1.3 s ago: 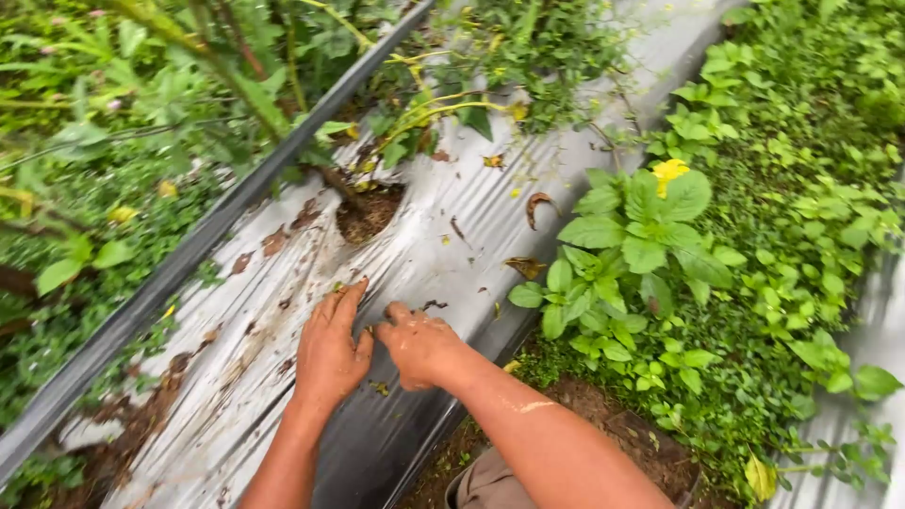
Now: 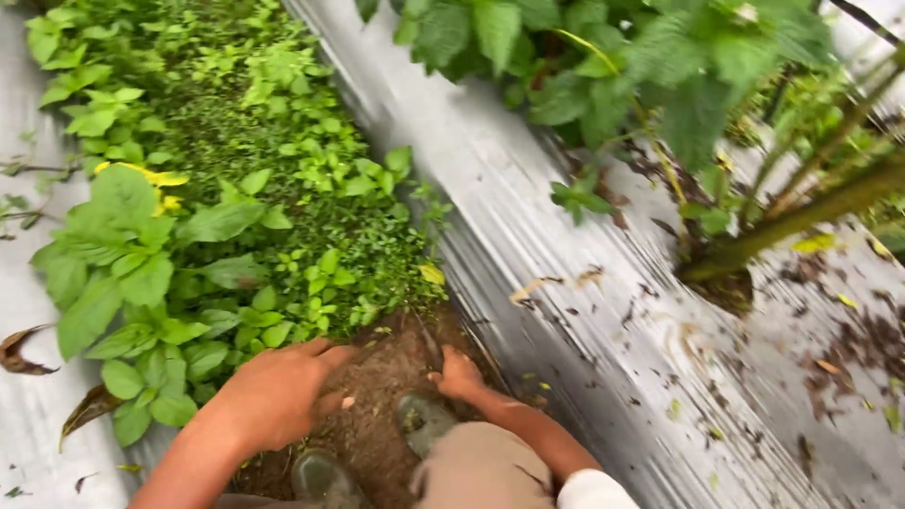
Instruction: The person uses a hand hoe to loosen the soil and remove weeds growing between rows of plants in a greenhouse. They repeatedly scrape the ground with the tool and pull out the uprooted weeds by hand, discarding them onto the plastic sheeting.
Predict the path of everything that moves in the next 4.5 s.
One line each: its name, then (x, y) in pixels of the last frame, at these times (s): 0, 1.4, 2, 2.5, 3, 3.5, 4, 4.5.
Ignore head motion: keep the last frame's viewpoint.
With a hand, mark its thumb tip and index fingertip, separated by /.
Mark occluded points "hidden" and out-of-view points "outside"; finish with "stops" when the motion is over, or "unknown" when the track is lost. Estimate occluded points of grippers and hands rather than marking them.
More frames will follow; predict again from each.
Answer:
small hand hoe with wooden handle: (430, 344) (451, 361) (573, 337) (629, 329) (662, 344) (634, 357) (653, 369) (642, 370)
bunch of small green weeds: hidden hidden hidden hidden hidden hidden (702, 222) (682, 235)
left hand: (349, 400)/(356, 348) (426, 378)/(422, 346) (604, 268)/(606, 251) (653, 243)/(677, 239) (647, 236)/(654, 248) (657, 249)/(648, 249) (691, 279)/(676, 250) (632, 269)/(645, 283)
right hand: (430, 375)/(445, 349) (485, 405)/(483, 356) (589, 388)/(597, 347) (638, 374)/(641, 346) (681, 388)/(678, 367) (658, 412)/(662, 378) (678, 425)/(681, 397) (663, 422)/(673, 396)

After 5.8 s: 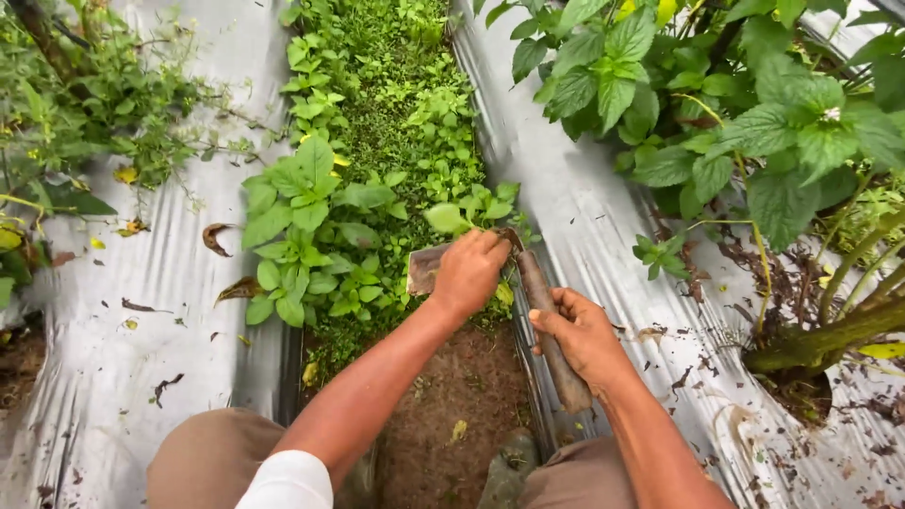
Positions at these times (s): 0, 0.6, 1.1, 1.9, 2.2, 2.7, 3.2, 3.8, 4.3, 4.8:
small hand hoe with wooden handle: (534, 283) (509, 266) (488, 274) (533, 283) (523, 289) (485, 388) (471, 398) (479, 390) (471, 389) (457, 383)
bunch of small green weeds: (452, 219) (466, 255) (438, 304) (407, 294) (407, 316) (413, 352) stops
left hand: (503, 254)/(505, 249) (444, 286)/(444, 290) (439, 287)/(432, 292) (383, 293)/(389, 290) (379, 333)/(388, 330) (379, 377)/(398, 373) (380, 398)/(395, 388) (377, 396)/(392, 388) (389, 382)/(387, 387) (383, 371)/(383, 375)
right hand: (532, 315)/(535, 305) (503, 294)/(509, 288) (484, 299)/(494, 291) (524, 298)/(528, 303) (512, 313)/(519, 314) (462, 392)/(465, 400) (449, 397)/(455, 403) (458, 392)/(464, 398) (450, 384)/(455, 391) (433, 385)/(437, 393)

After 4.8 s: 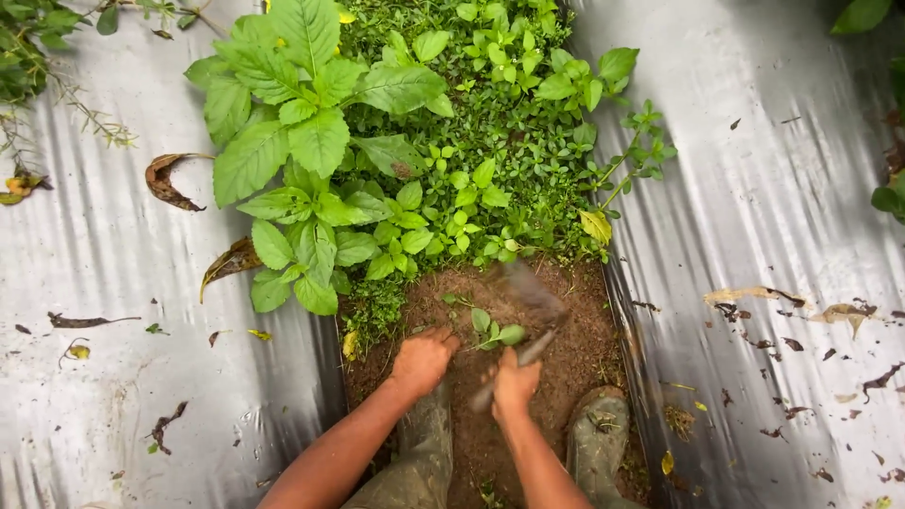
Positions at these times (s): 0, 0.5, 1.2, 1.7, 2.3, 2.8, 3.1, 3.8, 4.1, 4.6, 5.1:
small hand hoe with wooden handle: (536, 344) (552, 334) (523, 315) (506, 372) (510, 314) (529, 319) (496, 315) (497, 302) (501, 305) (513, 357) (513, 317)
bunch of small green weeds: (493, 332) (493, 332) (493, 332) (486, 353) (460, 336) (465, 337) (453, 336) (450, 333) (449, 333) (458, 349) (442, 335)
left hand: (451, 347)/(451, 352) (436, 375)/(448, 345) (434, 354)/(445, 347) (438, 356)/(471, 335) (441, 341)/(440, 337) (440, 344)/(440, 343) (431, 343)/(431, 342) (423, 360)/(428, 345) (421, 357)/(425, 351) (437, 362)/(445, 350) (412, 350)/(421, 332)
right hand: (506, 347)/(511, 354) (523, 351)/(533, 347) (497, 323)/(505, 327) (486, 391)/(492, 392) (482, 325)/(491, 330) (510, 336)/(517, 341) (479, 330)/(485, 332) (472, 321)/(481, 320) (476, 322)/(486, 324) (493, 377)/(503, 383) (491, 338)/(499, 336)

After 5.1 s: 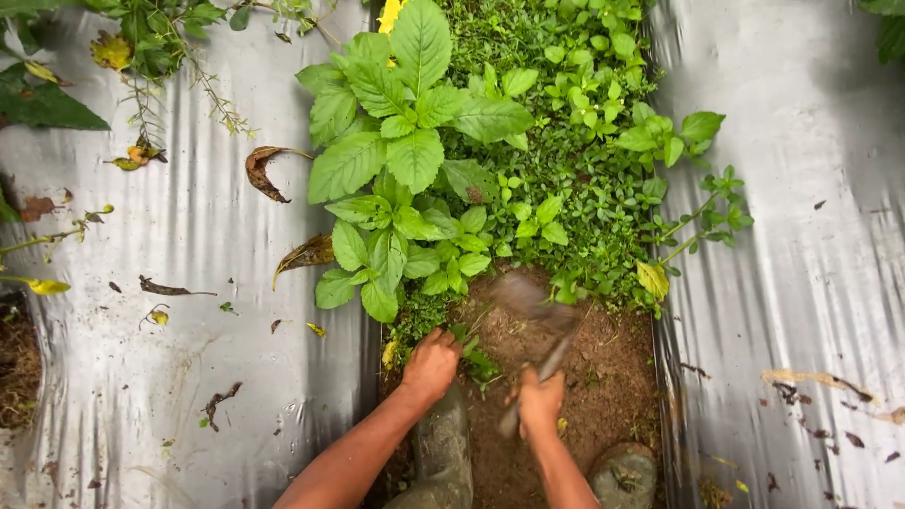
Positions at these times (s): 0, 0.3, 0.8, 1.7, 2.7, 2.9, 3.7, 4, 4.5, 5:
small hand hoe with wooden handle: (553, 353) (523, 362) (548, 343) (535, 321) (525, 367) (532, 378) (550, 295) (554, 322) (539, 364) (516, 313)
bunch of small green weeds: (477, 358) (475, 359) (470, 356) (463, 353) (484, 364) (494, 366) (492, 381) (494, 383) (491, 387) (475, 376)
left hand: (443, 367)/(454, 351) (444, 368)/(456, 346) (437, 369)/(449, 351) (447, 354)/(448, 354) (449, 371)/(484, 333) (453, 380)/(484, 353) (472, 374)/(478, 372) (469, 378)/(478, 374) (456, 390)/(483, 372) (455, 369)/(463, 358)
right hand: (527, 370)/(535, 370) (503, 385)/(512, 384) (525, 358)/(533, 364) (513, 328)/(518, 331) (507, 392)/(513, 384) (512, 402)/(519, 399) (525, 312)/(531, 308) (540, 347)/(545, 343) (530, 393)/(532, 384) (495, 333)/(500, 334)

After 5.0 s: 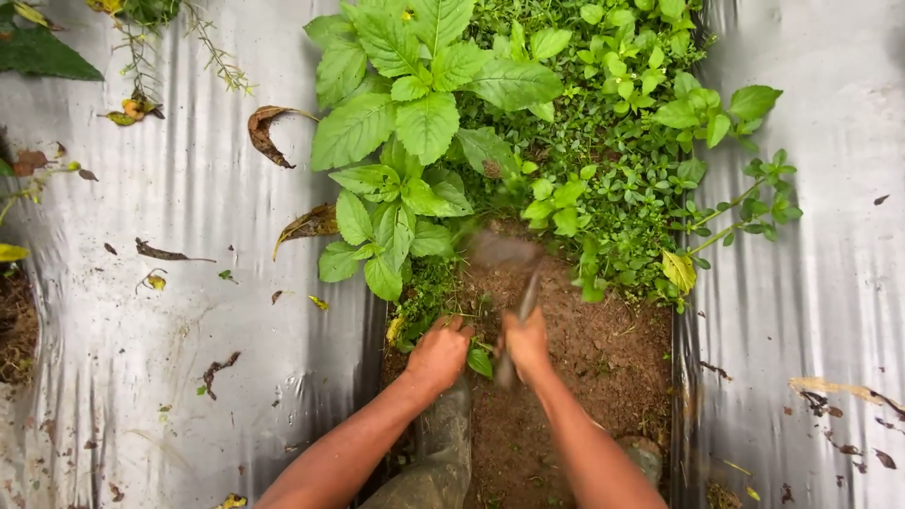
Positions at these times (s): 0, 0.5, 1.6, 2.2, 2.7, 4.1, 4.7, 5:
small hand hoe with wooden handle: (529, 293) (522, 297) (557, 313) stops
bunch of small green weeds: (481, 356) (481, 348) (475, 311) stops
left hand: (462, 346)/(471, 335) (453, 347)/(466, 332) (436, 334)/(437, 343) (426, 311)/(423, 313) (418, 316)/(437, 298) (414, 243)/(411, 247) (436, 281)/(431, 284) (452, 279)/(445, 281)
right hand: (505, 312)/(511, 313) (507, 321)/(509, 319) (534, 333)/(539, 335) stops

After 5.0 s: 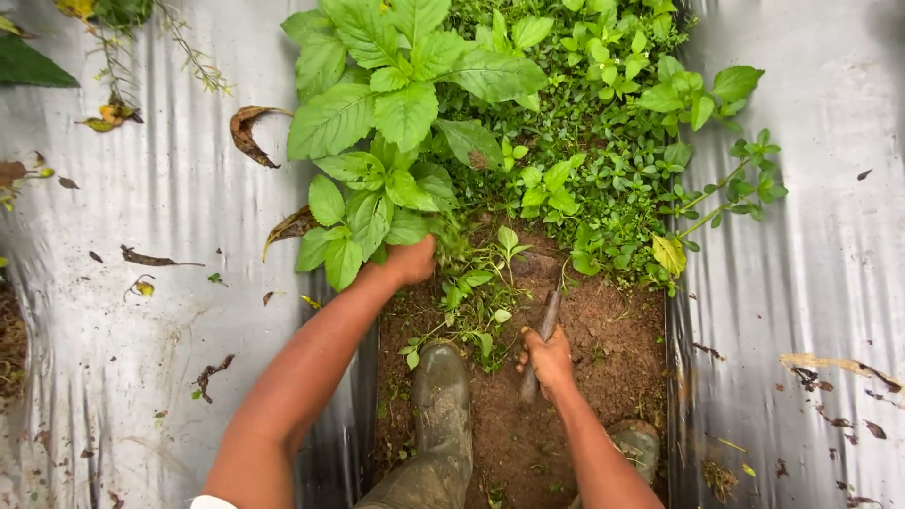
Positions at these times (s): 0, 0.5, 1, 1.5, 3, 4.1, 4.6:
small hand hoe with wooden handle: (549, 311) (552, 311) (552, 311) (549, 311) (613, 351) (609, 356) (608, 357)
bunch of small green weeds: (471, 304) (471, 304) (471, 304) (471, 304) (467, 306) (507, 330) (570, 347)
left hand: (446, 278)/(439, 281) (439, 289)/(433, 294) (416, 313)/(413, 316) (388, 265)/(392, 269) (446, 308)/(463, 287) (460, 336)/(474, 299) (487, 302)/(473, 303)
right hand: (528, 328)/(533, 331) (531, 328)/(536, 331) (530, 326)/(535, 329) (527, 329)/(534, 332) (581, 362)/(587, 360) (578, 366)/(581, 370) (579, 365)/(582, 368)

